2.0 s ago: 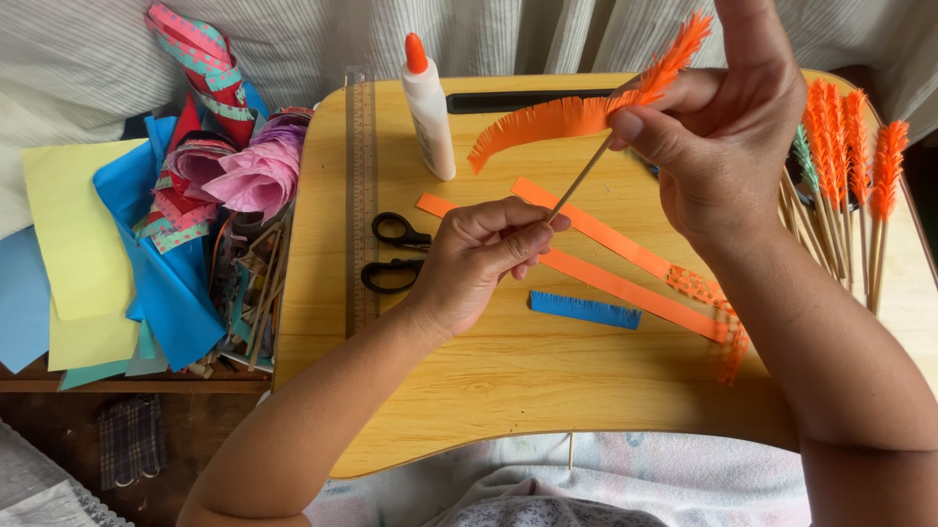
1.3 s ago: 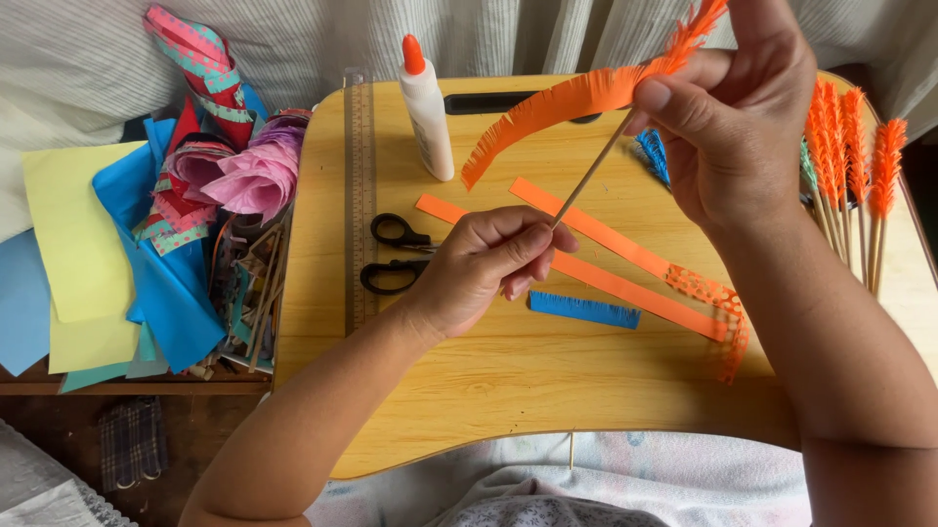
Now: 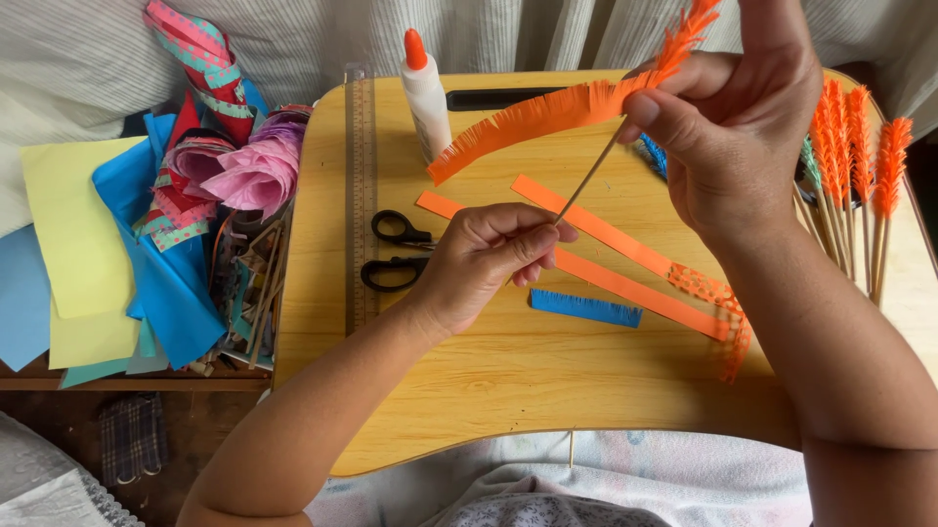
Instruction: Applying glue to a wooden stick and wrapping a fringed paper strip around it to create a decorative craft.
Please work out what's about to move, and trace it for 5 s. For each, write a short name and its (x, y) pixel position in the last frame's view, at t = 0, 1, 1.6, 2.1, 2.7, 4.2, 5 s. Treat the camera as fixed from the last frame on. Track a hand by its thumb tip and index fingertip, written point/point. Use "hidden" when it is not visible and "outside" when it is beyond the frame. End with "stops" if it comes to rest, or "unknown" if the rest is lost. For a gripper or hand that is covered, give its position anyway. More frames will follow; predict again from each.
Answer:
fringed orange paper strip: (557, 111) (562, 103) (548, 106) (555, 99) (561, 93) (602, 75) (570, 91)

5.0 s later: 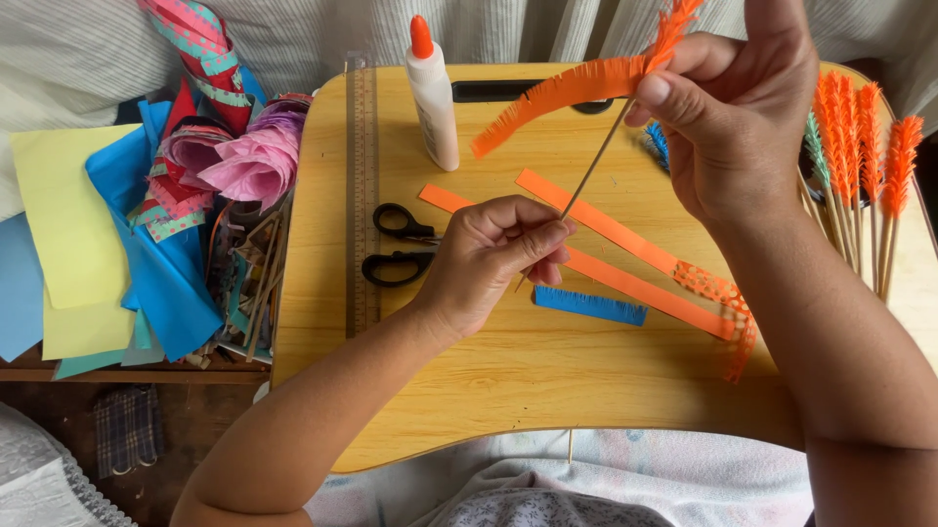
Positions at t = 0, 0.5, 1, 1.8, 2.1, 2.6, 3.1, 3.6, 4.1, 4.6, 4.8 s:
wooden stick: (607, 143) (608, 149) (602, 146) (618, 165) (621, 163) (619, 161) (613, 159) (613, 158) (605, 157) stops
fringed orange paper strip: (580, 83) (583, 92) (583, 85) (615, 89) (621, 90) (608, 91) (600, 90) (597, 88) (593, 82) (586, 88) (582, 90)
left hand: (564, 235)/(565, 237) (566, 241)/(563, 246) (563, 237)/(557, 245) (569, 245)/(585, 260) (572, 246)/(581, 262) (569, 250)/(576, 245) (569, 249)/(565, 249) (573, 252)/(561, 258) (568, 246)/(557, 252) stops
right hand: (638, 86)/outside (640, 99)/outside (637, 92)/outside (657, 114)/outside (659, 114)/(701, 33) (652, 110)/outside (650, 111)/outside (651, 108)/outside (637, 104)/outside (630, 108)/outside (623, 120)/outside

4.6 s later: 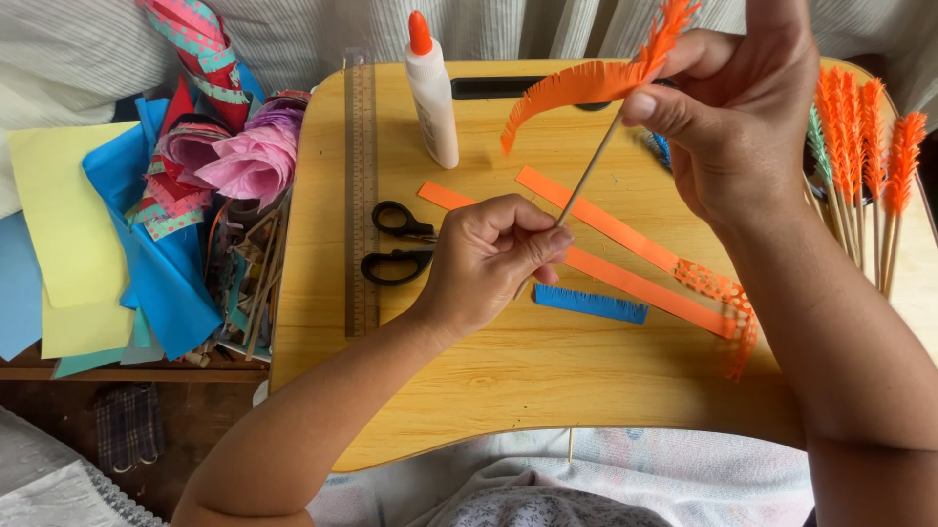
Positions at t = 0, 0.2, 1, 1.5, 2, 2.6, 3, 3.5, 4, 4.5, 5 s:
fringed orange paper strip: (585, 83) (581, 86) (571, 90) (553, 110) (567, 86) (542, 96) (574, 87) (562, 88) (566, 90) (548, 95) (590, 77)
left hand: (566, 238)/(553, 250) (566, 238)/(554, 249) (564, 236)/(545, 242) (564, 237)/(536, 239) (558, 227)/(529, 241) (537, 202)/(560, 225) (542, 207)/(552, 223) (543, 211)/(553, 213) (546, 211)/(544, 221) (548, 213)/(538, 221) (547, 212)/(536, 223)
right hand: (630, 104)/outside (622, 116)/outside (615, 113)/outside (612, 122)/outside (607, 108)/outside (629, 99)/outside (629, 109)/outside (617, 113)/outside (613, 111)/outside (608, 111)/outside (605, 111)/outside

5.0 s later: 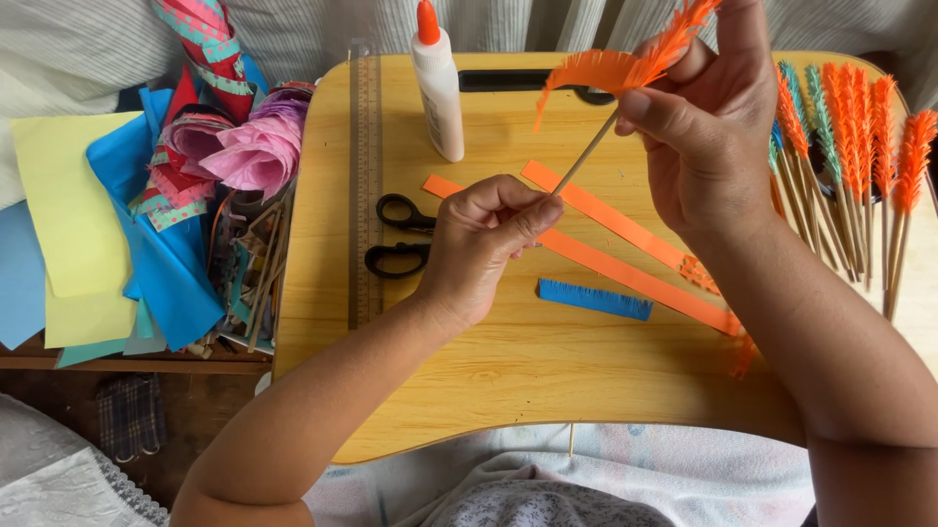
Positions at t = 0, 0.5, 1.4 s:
fringed orange paper strip: (601, 70) (578, 66) (626, 137)
right hand: (616, 106)/outside (632, 104)/outside (636, 108)/(686, 40)

